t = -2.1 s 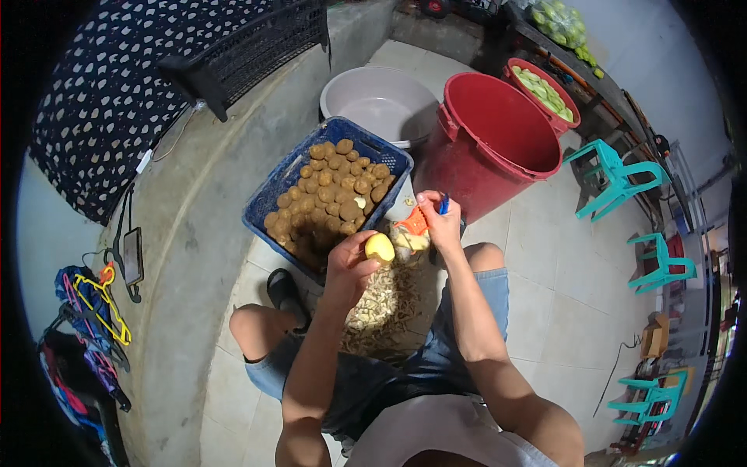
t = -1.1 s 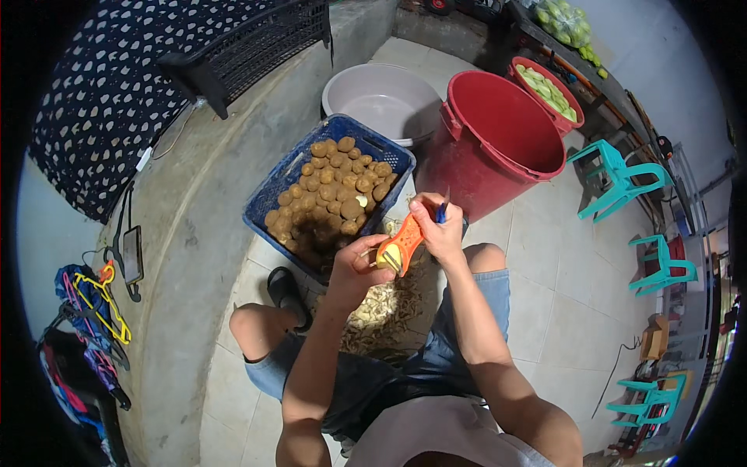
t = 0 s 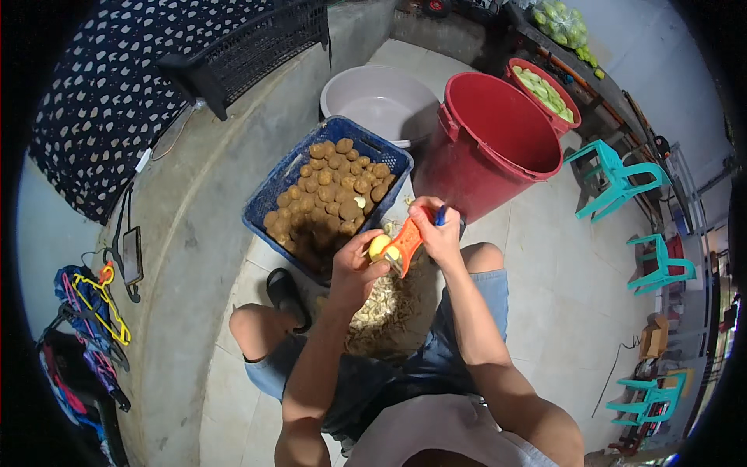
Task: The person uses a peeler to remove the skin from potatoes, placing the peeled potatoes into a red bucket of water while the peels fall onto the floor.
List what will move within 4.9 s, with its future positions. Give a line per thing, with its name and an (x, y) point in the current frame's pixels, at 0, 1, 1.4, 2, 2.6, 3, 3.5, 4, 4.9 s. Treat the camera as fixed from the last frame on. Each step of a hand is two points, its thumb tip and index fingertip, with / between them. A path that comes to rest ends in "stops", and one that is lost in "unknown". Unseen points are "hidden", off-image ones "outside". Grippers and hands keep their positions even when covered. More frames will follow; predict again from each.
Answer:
orange peeler: (406, 242) (425, 221) (422, 221) (414, 240) (413, 228) (421, 225) (408, 236) (411, 233) (424, 225)
blue-handled knife: (441, 214) (461, 204) (460, 204) (445, 211) (447, 206) (457, 207) (440, 210) (444, 210) (453, 200)
small potato: (382, 250) (391, 247) (377, 238) (385, 260) (386, 251) (382, 244) (380, 253) (385, 251) (395, 261)
left hand: (388, 263)/(384, 232) (380, 254)/(388, 235) (378, 244)/(384, 228) (397, 270)/(390, 246) (381, 259)/(381, 242) (381, 256)/(376, 229) (390, 262)/(381, 239) (389, 258)/(386, 243) (407, 275)/(397, 251)
right hand: (416, 203)/(417, 207) (432, 196)/(432, 198) (437, 193)/(438, 197) (418, 204)/(421, 206) (423, 198)/(425, 202) (432, 197)/(432, 201) (418, 203)/(421, 206) (425, 197)/(426, 198) (432, 198)/(434, 203)

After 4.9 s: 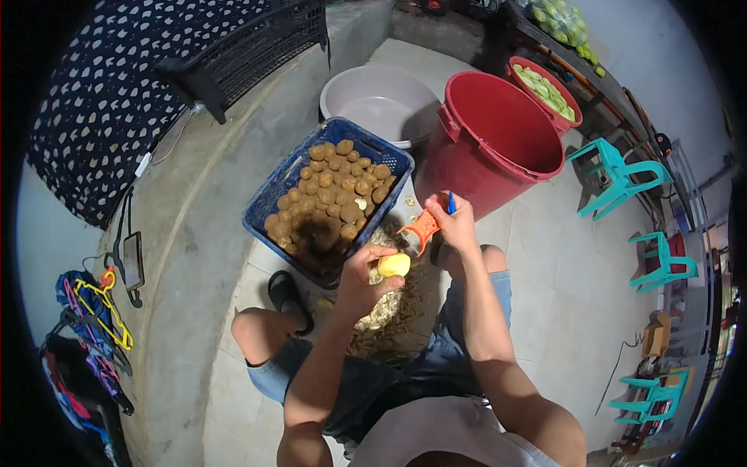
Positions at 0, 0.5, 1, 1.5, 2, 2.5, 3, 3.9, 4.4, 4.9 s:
orange peeler: (421, 228) (458, 220) (448, 220) (439, 218) (434, 221) (429, 216) (405, 222) (408, 216) (414, 211) (390, 263)
blue-handled knife: (451, 202) (484, 190) (470, 193) (459, 192) (455, 194) (450, 189) (434, 201) (441, 197) (448, 194) (400, 233)
small potato: (393, 265) (373, 268) hidden hidden hidden (342, 213) (367, 265) (365, 274) (364, 275) (344, 254)
larger potato: hidden hidden hidden hidden hidden (356, 184) (378, 232) (379, 242) (380, 243) (362, 235)
left hand: (405, 279)/(395, 254) (373, 254)/(375, 252) (343, 226)/(345, 220) (362, 231)/(359, 235) (354, 236)/(354, 236) (350, 194)/(353, 177) (384, 249)/(380, 216) (377, 256)/(375, 231) (380, 258)/(379, 230) (371, 253)/(359, 226)
right hand: (429, 200)/(432, 205) (460, 192)/(463, 196) (451, 195)/(455, 199) (438, 195)/(445, 198) (434, 199)/(442, 202) (433, 194)/(439, 198) (412, 194)/(411, 199) (413, 194)/(418, 195) (422, 189)/(424, 189) (384, 240)/(395, 234)

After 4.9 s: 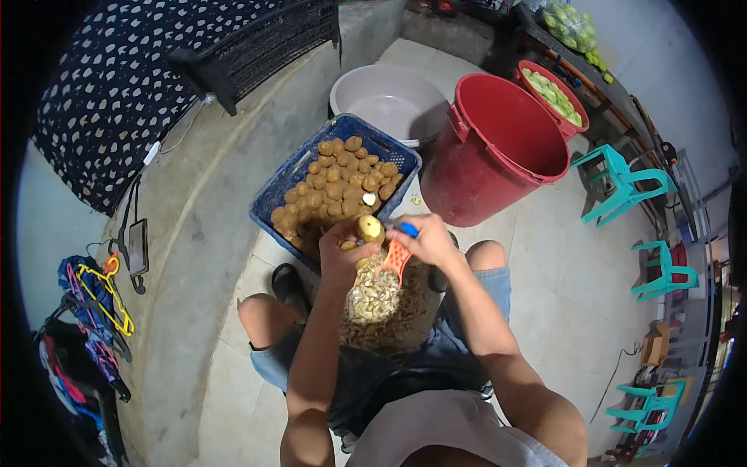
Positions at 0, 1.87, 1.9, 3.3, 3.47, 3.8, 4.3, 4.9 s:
orange peeler: (396, 258) (406, 224) (407, 225) (410, 220) (408, 225) (411, 223) (406, 227) (402, 216)
blue-handled knife: (407, 229) (439, 191) (437, 190) (440, 189) (443, 192) (444, 192) (441, 197) (439, 188)
small potato: (351, 248) (364, 264) (363, 264) (371, 269) (370, 267) (368, 264) (370, 270) (375, 272)
larger potato: (370, 229) (382, 245) (383, 248) (389, 241) (389, 239) (390, 240) (385, 240) (390, 290)
left hand: (378, 247)/(367, 220) (387, 264)/(384, 231) (386, 265)/(383, 231) (379, 251)/(380, 233) (376, 250)/(379, 232) (383, 257)/(383, 228) (382, 254)/(385, 227) (377, 242)/(382, 236)
right hand: (391, 235)/(402, 230) (419, 190)/(420, 197) (419, 190)/(420, 196) (421, 193)/(418, 198) (422, 191)/(420, 195) (425, 192)/(423, 195) (424, 193)/(424, 196) (418, 189)/(423, 193)

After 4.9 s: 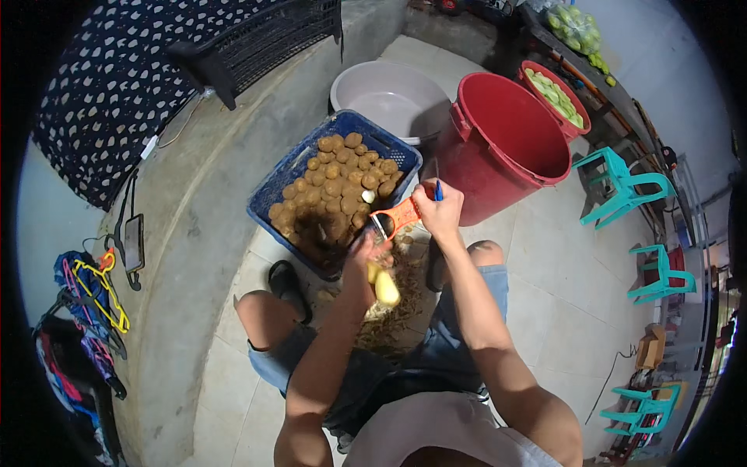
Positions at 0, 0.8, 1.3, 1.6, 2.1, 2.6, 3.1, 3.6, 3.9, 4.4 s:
orange peeler: (399, 216) (510, 258) (593, 336) (520, 358) (444, 372) (472, 348) (515, 299) (444, 239) (397, 250) (428, 234)
blue-handled knife: (438, 188) (540, 233) (611, 313) (539, 348) (457, 373) (485, 344) (534, 245) (470, 204) (425, 219) (460, 201)
small potato: (371, 272) (365, 258) (356, 260) (350, 291) (352, 326) (388, 321) (440, 280) (380, 270) (383, 267) (386, 263)
larger potato: (386, 290) hidden hidden (482, 368) (483, 354) (484, 341) (465, 247) (392, 241) (379, 262) (387, 253)
left hand: (373, 242)/(379, 236) (371, 236)/(370, 231) (368, 233)/(368, 226) (365, 264)/(363, 260) (368, 288)/(366, 284) (406, 285)/(401, 278) (446, 236)/(455, 225) (380, 230)/(395, 227) (365, 243)/(377, 246) (374, 244)/(385, 249)
right hand: (417, 189)/(422, 192) (522, 233)/(519, 237) (602, 302)/(597, 305) (536, 346)/(535, 353) (457, 365)/(458, 368) (486, 333)/(478, 335) (517, 259)/(511, 227) (447, 204)/(447, 217) (416, 212)/(423, 225) (439, 203)/(444, 217)

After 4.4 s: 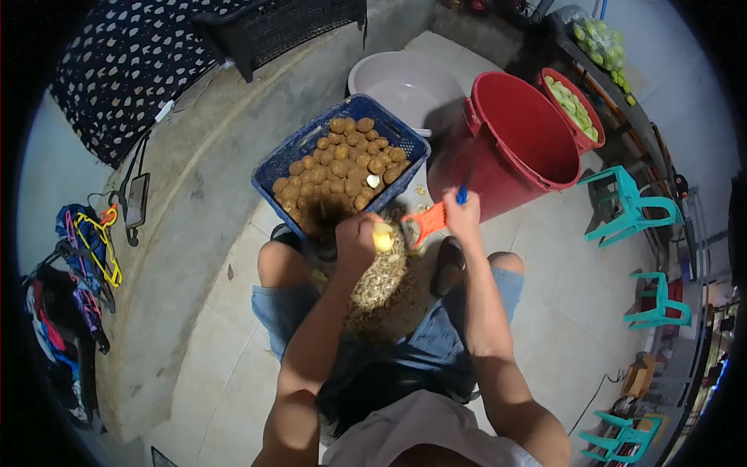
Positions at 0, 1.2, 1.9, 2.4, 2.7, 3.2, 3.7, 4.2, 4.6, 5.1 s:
orange peeler: (427, 221) (419, 229) (422, 229) (422, 234) (425, 236) (419, 240) (438, 223) (437, 223) (424, 236) (436, 225)
blue-handled knife: (463, 191) (457, 202) (457, 203) (456, 204) (457, 205) (452, 205) (472, 198) (470, 196) (458, 204) (474, 195)
small potato: (382, 243) (380, 250) (381, 254) (382, 259) (378, 251) (374, 248) (374, 252) (376, 257) (372, 245) (379, 257)
larger potato: (383, 232) (385, 225) (395, 230) (403, 241) (404, 245) (400, 243) (401, 253) (401, 243) (397, 238) (399, 234)
left hand: (371, 222)/(382, 229) (373, 216)/(384, 216) (382, 228)/(392, 220) (402, 253)/(407, 230) (401, 265)/(403, 231) (397, 265)/(401, 228) (393, 274)/(401, 234) (393, 266)/(401, 228) (396, 259)/(397, 225) (391, 252)/(396, 225)
right hand: (442, 191)/(446, 206) (445, 197)/(445, 209) (443, 201)/(445, 217) (442, 202)/(446, 217) (447, 196)/(451, 212) (446, 197)/(449, 211) (458, 195)/(463, 211) (452, 195)/(455, 208) (446, 200)/(450, 212) (453, 195)/(455, 209)

